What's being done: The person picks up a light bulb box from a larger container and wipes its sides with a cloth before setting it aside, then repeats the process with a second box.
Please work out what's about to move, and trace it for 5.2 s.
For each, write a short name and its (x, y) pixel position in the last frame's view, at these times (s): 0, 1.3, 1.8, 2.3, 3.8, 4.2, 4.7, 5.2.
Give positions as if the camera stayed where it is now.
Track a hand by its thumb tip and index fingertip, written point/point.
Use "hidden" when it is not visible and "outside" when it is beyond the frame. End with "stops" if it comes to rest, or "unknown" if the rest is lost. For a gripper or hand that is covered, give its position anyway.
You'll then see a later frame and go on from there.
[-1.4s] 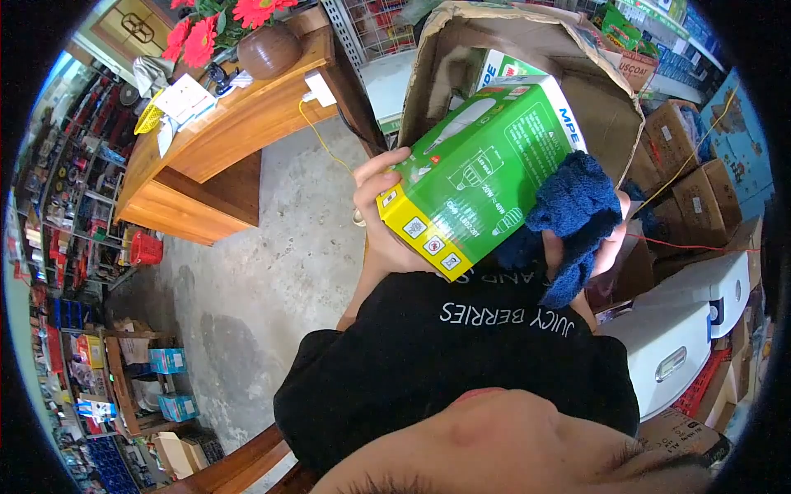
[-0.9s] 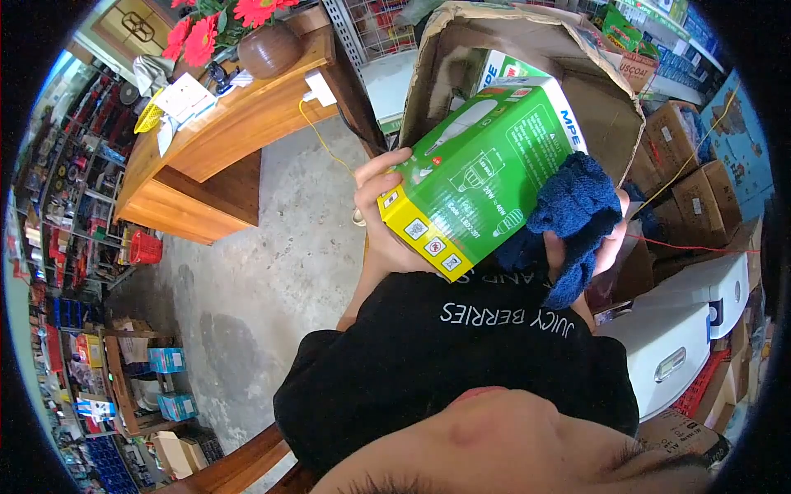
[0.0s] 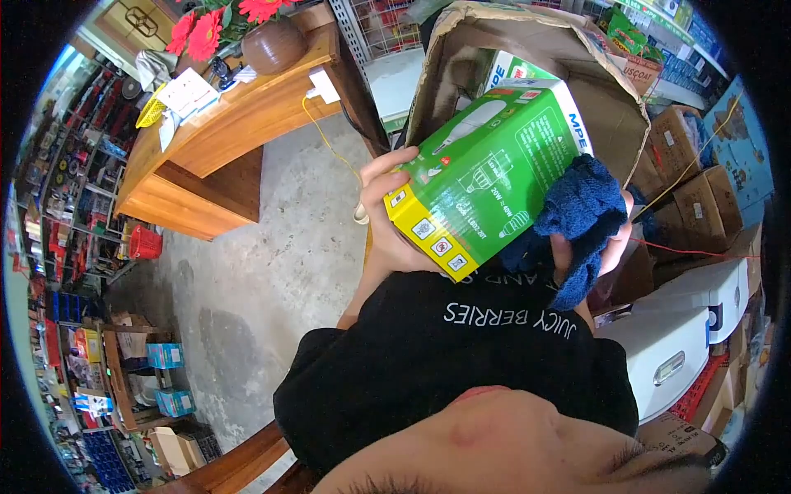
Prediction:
right hand: (540, 229)/(585, 206) (563, 215)/(595, 191) (560, 227)/(602, 208) (554, 229)/(589, 207) (544, 223)/(589, 211) (540, 229)/(581, 211) (547, 222)/(593, 211) (545, 225)/(583, 212)

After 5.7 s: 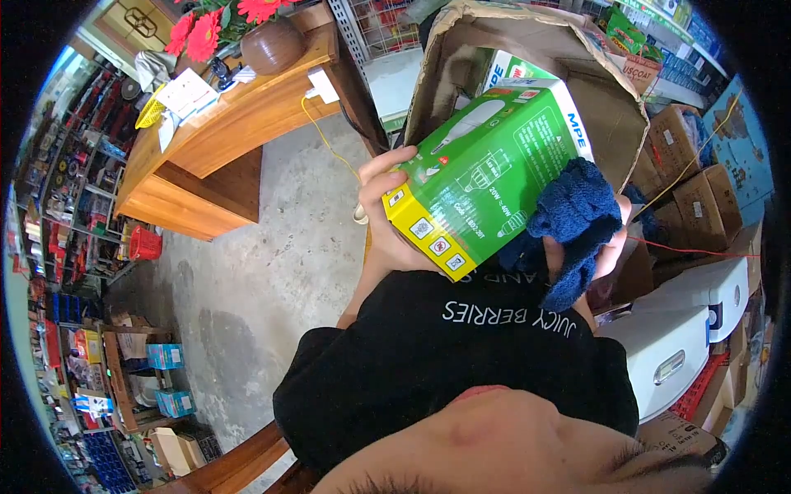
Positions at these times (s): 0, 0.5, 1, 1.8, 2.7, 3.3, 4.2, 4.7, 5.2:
dark blue cloth: (576, 221) (577, 221) (577, 221) (595, 211) (607, 202) (598, 212) (584, 217) stops
right hand: (544, 222)/(580, 207) (544, 224)/(585, 204) (542, 227)/(582, 208) (554, 220)/(602, 205) (574, 206)/(631, 195) (555, 219)/(618, 204) (551, 219)/(590, 211) (544, 224)/(596, 213) (544, 225)/(595, 210)

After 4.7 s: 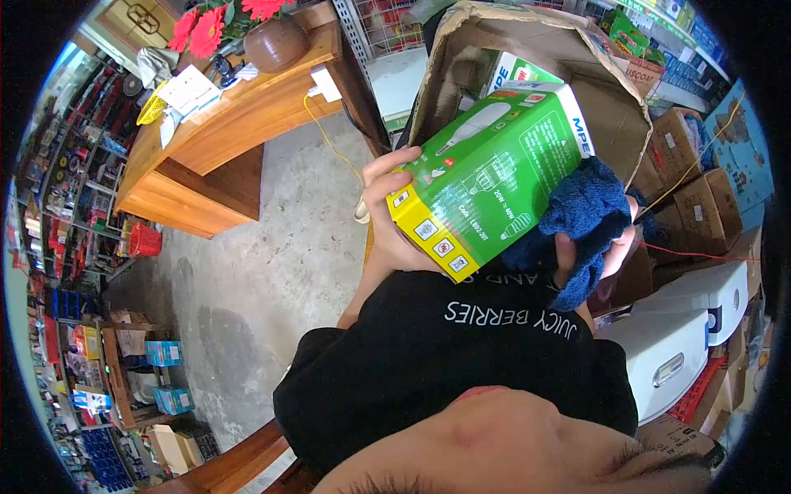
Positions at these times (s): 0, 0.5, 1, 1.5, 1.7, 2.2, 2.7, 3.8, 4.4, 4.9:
green and yellow light bulb box: (493, 179) (493, 179) (493, 177) (493, 177) (492, 175) (489, 153) (486, 153) hidden (492, 161) (494, 157)
dark blue cloth: (587, 219) (588, 217) (590, 215) (593, 212) (597, 209) (576, 207) (544, 232) (575, 213) (577, 218) (595, 197)
left hand: (471, 245)/(406, 175) (468, 246)/(406, 175) (469, 248)/(405, 175) (469, 247)/(406, 176) (469, 243)/(406, 174) (470, 228)/(393, 159) (468, 233)/(389, 159) unknown

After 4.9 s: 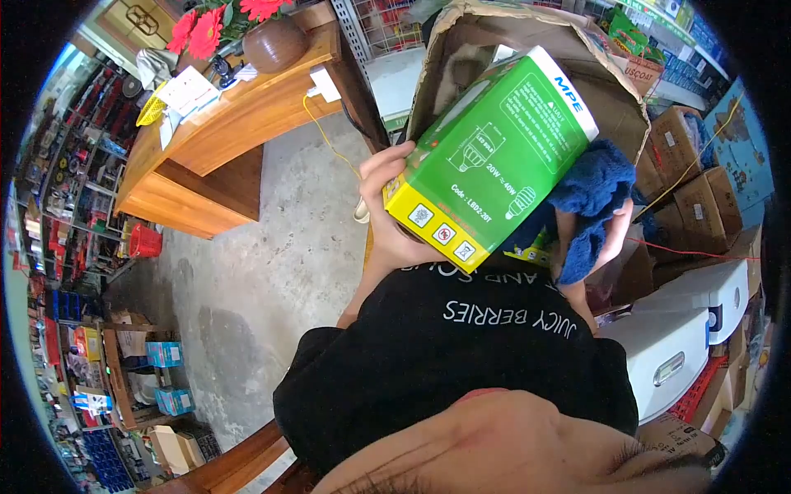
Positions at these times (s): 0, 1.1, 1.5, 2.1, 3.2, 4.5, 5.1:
dark blue cloth: (593, 196) (577, 218) (560, 232) (561, 233) (572, 222) stops
right hand: (562, 196)/(591, 192) (592, 222)/(594, 194) (584, 226)/(575, 205) (559, 227)/(565, 212) (568, 220)/(572, 193) (569, 221)/(576, 198) (569, 218)/(573, 192)

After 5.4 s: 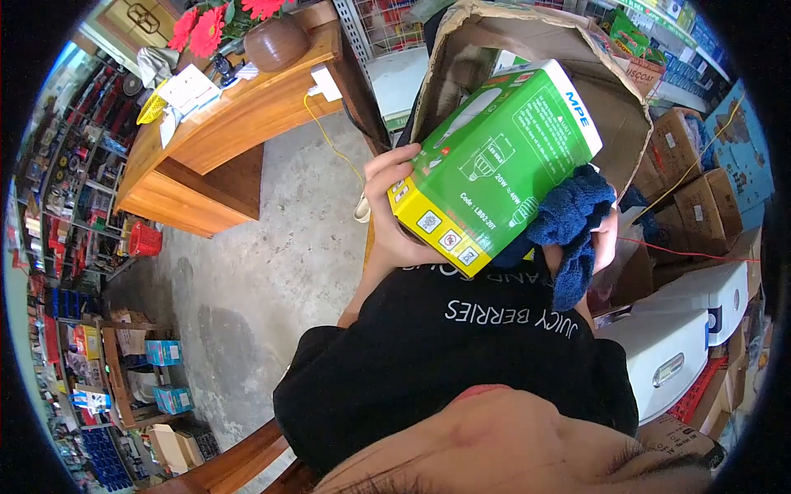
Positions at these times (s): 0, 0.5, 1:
dark blue cloth: (573, 222) (581, 216) (603, 201)
right hand: (568, 218)/(573, 194) (581, 215)/(592, 182) (574, 200)/(623, 194)

